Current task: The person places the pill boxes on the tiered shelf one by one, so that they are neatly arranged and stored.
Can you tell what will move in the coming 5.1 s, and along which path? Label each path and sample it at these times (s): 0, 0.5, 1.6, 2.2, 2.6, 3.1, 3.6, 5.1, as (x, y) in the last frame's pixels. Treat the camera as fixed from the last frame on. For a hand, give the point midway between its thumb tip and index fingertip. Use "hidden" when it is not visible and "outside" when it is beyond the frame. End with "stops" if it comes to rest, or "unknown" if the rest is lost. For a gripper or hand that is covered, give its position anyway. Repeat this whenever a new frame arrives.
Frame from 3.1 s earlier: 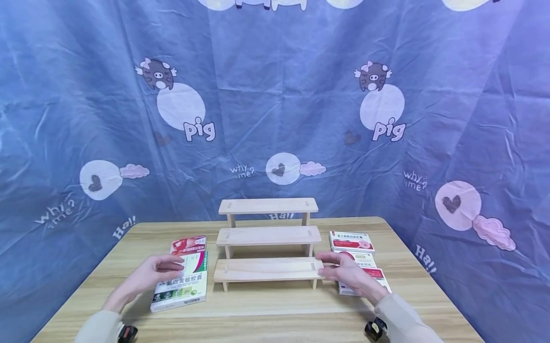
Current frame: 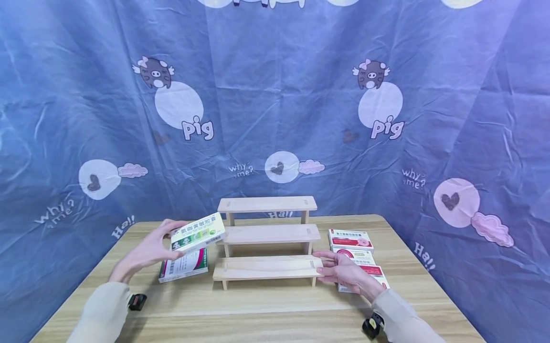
white and green pill box: (198, 233) (218, 217) (257, 199) (271, 198) (278, 199) (284, 198) stops
left hand: (187, 242) (207, 224) (245, 207) (262, 205) (269, 205) (276, 201) (277, 200) (271, 194)

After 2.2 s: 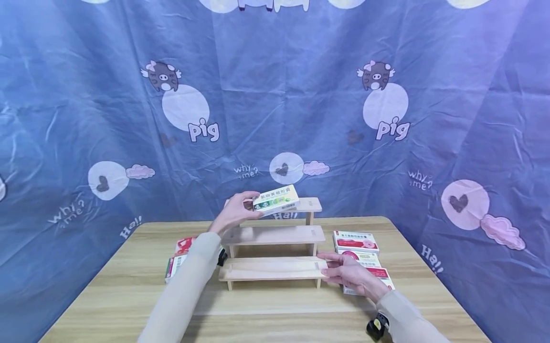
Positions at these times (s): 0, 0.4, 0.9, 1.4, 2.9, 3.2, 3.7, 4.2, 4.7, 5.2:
white and green pill box: (276, 199) (282, 200) (289, 199) stops
left hand: (266, 205) (273, 206) (280, 202) (282, 201) (275, 195) (266, 198) (250, 204) (234, 212) (219, 229) (204, 245)

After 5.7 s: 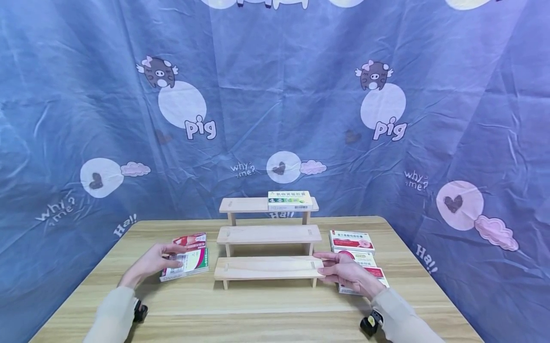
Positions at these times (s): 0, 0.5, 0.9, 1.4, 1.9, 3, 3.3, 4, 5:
white, magenta and teal pill box: (186, 263) (185, 263) (186, 262) (189, 265) (187, 266) (191, 230) (198, 221) (222, 207) (241, 201)
left hand: (187, 261) (180, 268) (179, 273) (177, 278) (175, 276) (177, 241) (185, 232) (209, 214) (229, 207)

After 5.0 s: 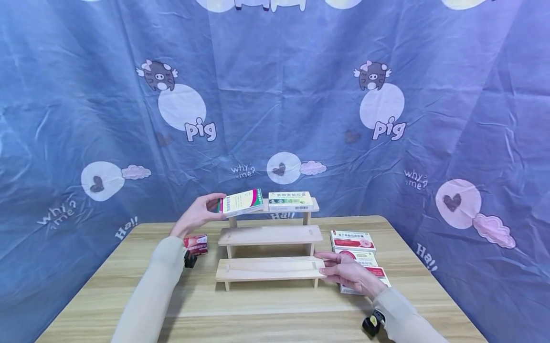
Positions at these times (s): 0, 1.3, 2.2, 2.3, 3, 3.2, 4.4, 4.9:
left hand: (230, 208) (234, 201) (228, 199) (225, 199) (207, 220) (201, 233) (189, 254) (184, 257)

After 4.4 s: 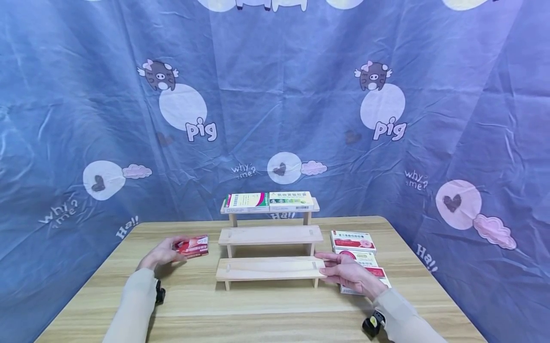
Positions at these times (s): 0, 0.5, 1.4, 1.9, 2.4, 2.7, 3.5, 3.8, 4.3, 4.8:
small red pill box: (192, 247) (191, 250) (193, 240) (194, 237) (203, 238) (216, 238) (235, 233) (241, 232) stops
left hand: (189, 254) (185, 256) (186, 248) (188, 245) (196, 244) (208, 243) (228, 237) (234, 236) stops

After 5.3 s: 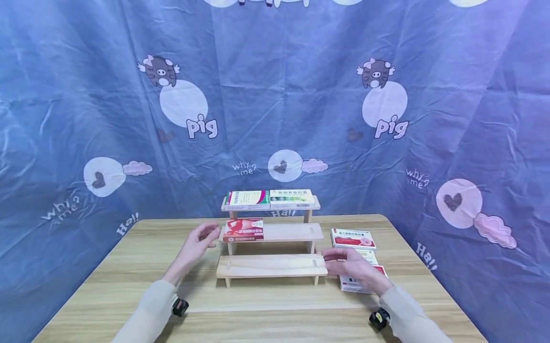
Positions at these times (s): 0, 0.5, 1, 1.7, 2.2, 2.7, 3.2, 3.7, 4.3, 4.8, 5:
white pill box with red stripe: (364, 279) (364, 279) (364, 279) (361, 284) (358, 283) (360, 271) (349, 252) (332, 242) (314, 235) (299, 230) (297, 228)
left hand: (222, 230) (223, 252) (226, 265) stops
right hand: (330, 263) (355, 261) (377, 269) (378, 282) (379, 289) (383, 277) (372, 259) (353, 249) (335, 240) (319, 234) (317, 233)

